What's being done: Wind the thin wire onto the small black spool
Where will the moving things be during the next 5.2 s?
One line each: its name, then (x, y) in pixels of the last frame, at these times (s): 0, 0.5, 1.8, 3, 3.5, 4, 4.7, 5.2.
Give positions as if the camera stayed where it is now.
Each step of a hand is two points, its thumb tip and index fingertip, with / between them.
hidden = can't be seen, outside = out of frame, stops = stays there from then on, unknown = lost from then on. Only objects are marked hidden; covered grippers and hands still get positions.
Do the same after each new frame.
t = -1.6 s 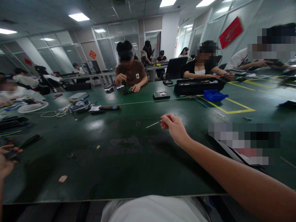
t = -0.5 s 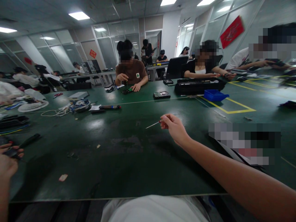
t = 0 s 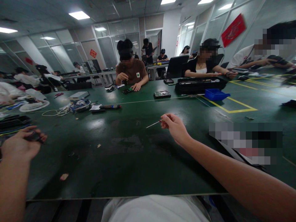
black cylindrical holder with silver rim: (32, 136) (122, 116) (143, 129) stops
left hand: (35, 133)/(33, 130) (123, 114)/(125, 108) (148, 132)/(149, 125) stops
right hand: (163, 115)/(161, 119) (168, 111)/(166, 115) (159, 124)/(157, 123) (166, 112)/(165, 118) (162, 116)/(160, 119) (160, 122)/(158, 122) (161, 121)/(158, 119) (165, 114)/(165, 118)

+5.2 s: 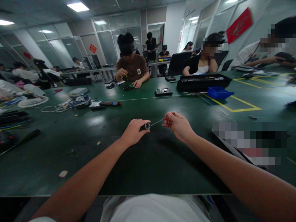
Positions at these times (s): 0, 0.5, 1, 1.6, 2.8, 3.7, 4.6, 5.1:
right hand: (166, 112)/(166, 115) (163, 116)/(161, 118) (163, 116)/(162, 118) (160, 118)/(162, 121) (166, 112)/(166, 117) (163, 116)/(161, 118) (162, 116)/(160, 118) (162, 119)/(160, 123)

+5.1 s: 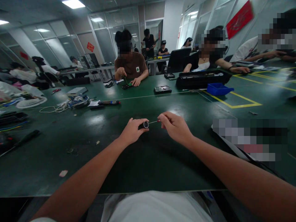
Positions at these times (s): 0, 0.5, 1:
right hand: (161, 116)/(158, 121) (162, 115)/(159, 117) (165, 110)/(163, 116)

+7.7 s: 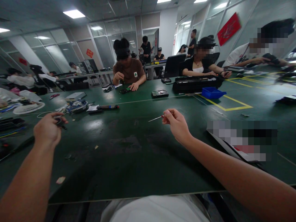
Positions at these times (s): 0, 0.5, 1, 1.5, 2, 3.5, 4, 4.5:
black cylindrical holder with silver rim: (59, 122) (137, 123) (140, 127) stops
thin metal screwdriver with red handle: (159, 117) (158, 119) (154, 122) stops
small black round spool: hidden (138, 123) (142, 126) stops
left hand: (59, 121)/(61, 116) (139, 126)/(139, 116) (143, 131)/(145, 121) stops
right hand: (165, 111)/(164, 114) (164, 112)/(162, 115) (157, 119)/(156, 119) (156, 123)/(154, 122) (158, 121)/(152, 119) (158, 119)/(156, 121) stops

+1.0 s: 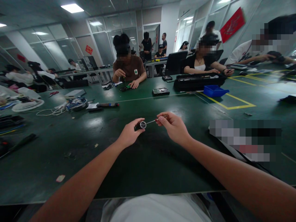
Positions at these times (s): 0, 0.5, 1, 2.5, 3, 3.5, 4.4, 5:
black cylindrical holder with silver rim: (140, 126) (141, 126) (140, 127) (140, 126) (141, 126) (141, 127) (130, 118) (135, 124)
left hand: (144, 129)/(145, 120) (144, 130)/(147, 122) (144, 130)/(146, 121) (143, 129)/(146, 121) (144, 129)/(145, 121) (144, 130)/(146, 122) (134, 117)/(134, 116) (139, 126)/(138, 126)

